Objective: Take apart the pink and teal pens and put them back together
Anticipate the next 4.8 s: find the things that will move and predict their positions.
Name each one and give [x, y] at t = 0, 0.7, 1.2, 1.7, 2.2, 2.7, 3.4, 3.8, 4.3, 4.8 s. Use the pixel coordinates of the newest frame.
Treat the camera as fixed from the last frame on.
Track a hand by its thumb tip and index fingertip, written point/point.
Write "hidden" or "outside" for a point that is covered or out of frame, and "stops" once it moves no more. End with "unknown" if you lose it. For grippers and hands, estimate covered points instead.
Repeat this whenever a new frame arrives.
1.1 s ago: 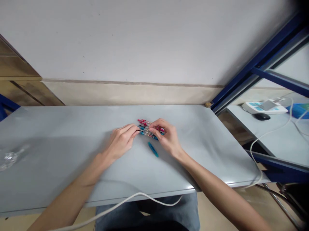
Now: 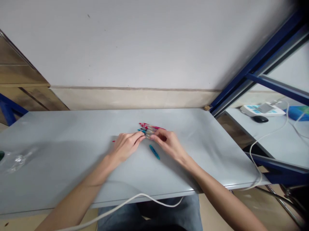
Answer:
teal pen upper barrel: [154, 152] [156, 135] [150, 138] [154, 138] [156, 137] [157, 136] [152, 137] [151, 140] [157, 146] [153, 144]
clear pen barrel with pink tip: hidden [116, 142] [118, 142] [127, 137] hidden hidden hidden hidden hidden hidden
left hand: [143, 137]/[144, 138] [142, 138]/[143, 141] [145, 141]/[147, 137] [139, 138]/[152, 128] [144, 139]/[146, 136] [144, 139]/[143, 139] [144, 137]/[145, 136] [144, 140]/[144, 139] [146, 146]/[148, 145] [149, 145]/[148, 124]
right hand: [150, 139]/[154, 142] [153, 135]/[150, 135] [151, 138]/[147, 139] [146, 135]/[145, 137] [151, 135]/[151, 140] [150, 135]/[150, 138] [152, 134]/[155, 142] [151, 139]/[155, 147] [161, 125]/[160, 133] [150, 136]/[147, 126]

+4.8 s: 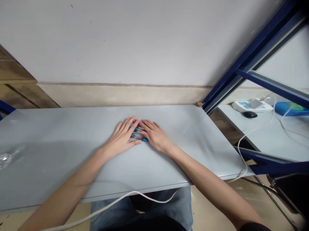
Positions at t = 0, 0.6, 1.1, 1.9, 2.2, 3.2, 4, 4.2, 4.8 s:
teal pen upper barrel: [144, 140] hidden hidden hidden hidden [144, 132] [149, 129] [145, 130] hidden
left hand: [141, 141]/[140, 120] [140, 138]/[139, 123] [140, 129]/[141, 119] [140, 130]/[142, 120] [145, 142]/[145, 139] [139, 133]/[141, 135] [138, 133]/[141, 132] [139, 132]/[140, 131] [136, 130]/[137, 130]
right hand: [142, 132]/[140, 122] [139, 132]/[138, 122] [140, 133]/[139, 121] [143, 131]/[140, 121] [147, 128]/[142, 122] [144, 131]/[142, 133] [147, 129]/[143, 131] [151, 128]/[141, 128] [150, 125]/[147, 129]

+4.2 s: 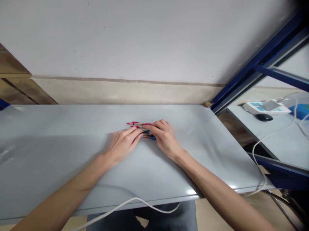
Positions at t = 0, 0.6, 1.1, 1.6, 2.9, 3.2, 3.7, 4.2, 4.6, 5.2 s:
teal pen upper barrel: [148, 132] hidden hidden hidden [151, 149] [149, 153] [147, 156] [146, 159] stops
clear pen barrel with pink tip: hidden hidden hidden [137, 154] [136, 160] stops
black ink refill: hidden [143, 129] [144, 127] [156, 132] [143, 161] stops
teal pen upper barrel: hidden hidden hidden [160, 137] hidden hidden hidden hidden [155, 137] [157, 132]
left hand: [141, 134]/[142, 133] [137, 131]/[139, 132] [141, 130]/[142, 132] [143, 139]/[142, 138] [135, 138]/[139, 135] [135, 137]/[140, 135] [134, 133]/[138, 133] [133, 131]/[137, 133] [140, 136]/[144, 140] [141, 132]/[140, 133]
right hand: [154, 130]/[144, 129] [154, 127]/[151, 131] [145, 140]/[144, 145] [158, 124]/[157, 130] [140, 154]/[141, 157] [140, 157]/[139, 160] [148, 144]/[146, 149] [148, 143]/[149, 148] [152, 140]/[151, 138] [148, 132]/[149, 135]

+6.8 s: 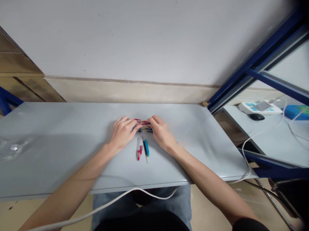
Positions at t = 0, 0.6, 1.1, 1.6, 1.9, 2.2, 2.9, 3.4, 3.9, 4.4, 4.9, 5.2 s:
teal pen upper barrel: hidden hidden hidden hidden [147, 134] [147, 134] [150, 150] [150, 150] [150, 150] [150, 150] [173, 156] [164, 145]
clear pen barrel with teal tip: hidden hidden hidden hidden hidden hidden hidden hidden hidden [125, 148] [129, 150] [134, 151]
red ink refill: [142, 123] [142, 121] [138, 118] [142, 120] [143, 119] [142, 120] [144, 118] [156, 124] [148, 138] [152, 147] [145, 150] [145, 150]
left hand: [140, 125]/[137, 127] [133, 122]/[134, 126] [130, 120]/[130, 125] [138, 123]/[133, 133] [139, 123]/[133, 133] [139, 123]/[133, 132] [140, 123]/[137, 132] [142, 127]/[140, 131] [139, 128]/[136, 131] [138, 131]/[135, 131] [135, 133]/[133, 134] [136, 133]/[133, 137]
right hand: [153, 124]/[145, 126] [155, 119]/[151, 123] [143, 132]/[144, 136] [144, 142]/[142, 146] [144, 143]/[142, 149] [145, 139]/[143, 145] [147, 132]/[148, 133] [160, 112]/[157, 120] [145, 127]/[147, 136] [145, 134]/[151, 140] [169, 140]/[170, 137] [164, 147]/[158, 136]

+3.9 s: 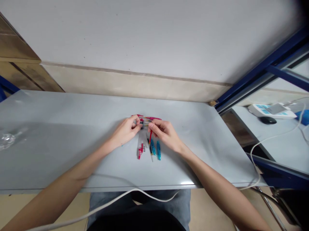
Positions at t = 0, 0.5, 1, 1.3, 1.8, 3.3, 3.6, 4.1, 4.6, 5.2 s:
teal pen upper barrel: [158, 150] [158, 150] [178, 158] [168, 145] [156, 150] stops
clear pen barrel with teal tip: hidden [125, 145] [130, 147] [134, 149] stops
red ink refill: [151, 136] [154, 146] [147, 148] stops
black pen upper barrel: hidden hidden [160, 130] [160, 130] [157, 128] [152, 123] [150, 123] [150, 124] [149, 122] [164, 118]
left hand: [142, 125]/[138, 127] [140, 127]/[137, 128] [137, 129]/[135, 131] [138, 129]/[134, 133] [138, 128]/[136, 134] [133, 125]/[137, 128] [136, 125]/[137, 130] [141, 124]/[138, 130] [137, 123]/[145, 122] [131, 117]/[132, 123]
right hand: [149, 123]/[150, 134] [148, 131]/[154, 138] [173, 139]/[174, 136] [167, 147]/[161, 135] [156, 130]/[155, 130] [148, 124]/[146, 122] [149, 123]/[147, 125] [150, 123]/[146, 126] [150, 123]/[145, 122] [159, 116]/[156, 120]

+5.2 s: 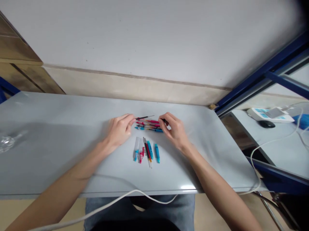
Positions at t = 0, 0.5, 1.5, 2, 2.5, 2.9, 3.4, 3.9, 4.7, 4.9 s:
black ink refill: [143, 117] [147, 127] [147, 128] [149, 129] [148, 130] [147, 123] [150, 121] [162, 116] [152, 134] [151, 137]
black pen upper barrel: [165, 122] hidden hidden hidden [158, 140] [168, 141] [160, 149] stops
clear pen barrel with black tip: hidden hidden hidden hidden hidden [120, 140] [125, 143] [130, 132] hidden hidden
left hand: [133, 120]/[133, 126] [145, 130]/[137, 137] [145, 131]/[139, 138] [146, 132]/[139, 139] [146, 133]/[140, 140] [143, 128]/[134, 134] [146, 126]/[139, 134] [138, 116]/[136, 113] [137, 115]/[134, 111] [136, 115]/[134, 111]
right hand: [161, 121]/[158, 124] [147, 137]/[148, 143] [140, 150]/[140, 153] [143, 148]/[143, 152] [146, 144]/[149, 148] [166, 140]/[163, 142] [154, 130]/[152, 123] [169, 106]/[165, 113] [151, 124]/[154, 133] [150, 126]/[155, 136]

